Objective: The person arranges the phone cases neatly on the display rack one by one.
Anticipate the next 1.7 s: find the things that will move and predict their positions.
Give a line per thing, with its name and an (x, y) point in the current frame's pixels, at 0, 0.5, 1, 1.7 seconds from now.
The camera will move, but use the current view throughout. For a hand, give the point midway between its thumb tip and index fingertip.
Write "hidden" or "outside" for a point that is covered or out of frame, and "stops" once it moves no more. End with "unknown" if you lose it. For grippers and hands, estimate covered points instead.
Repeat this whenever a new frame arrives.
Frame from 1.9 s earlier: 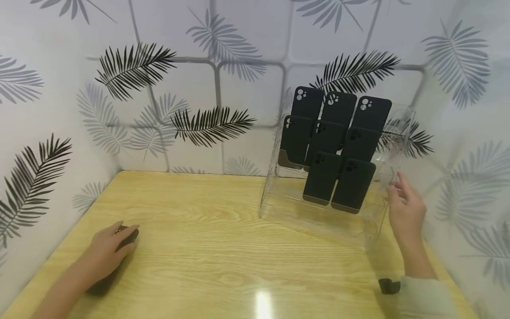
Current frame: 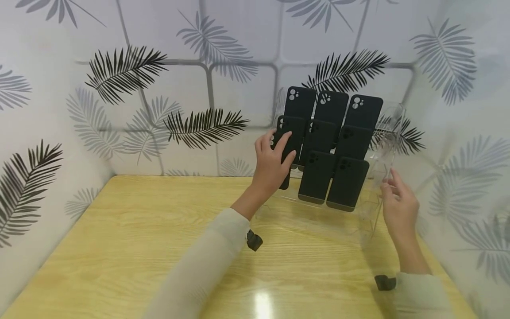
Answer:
black phone case: (281, 161) (290, 160) (288, 169) (287, 171)
left hand: (291, 144) (302, 141) (302, 151) (299, 156)

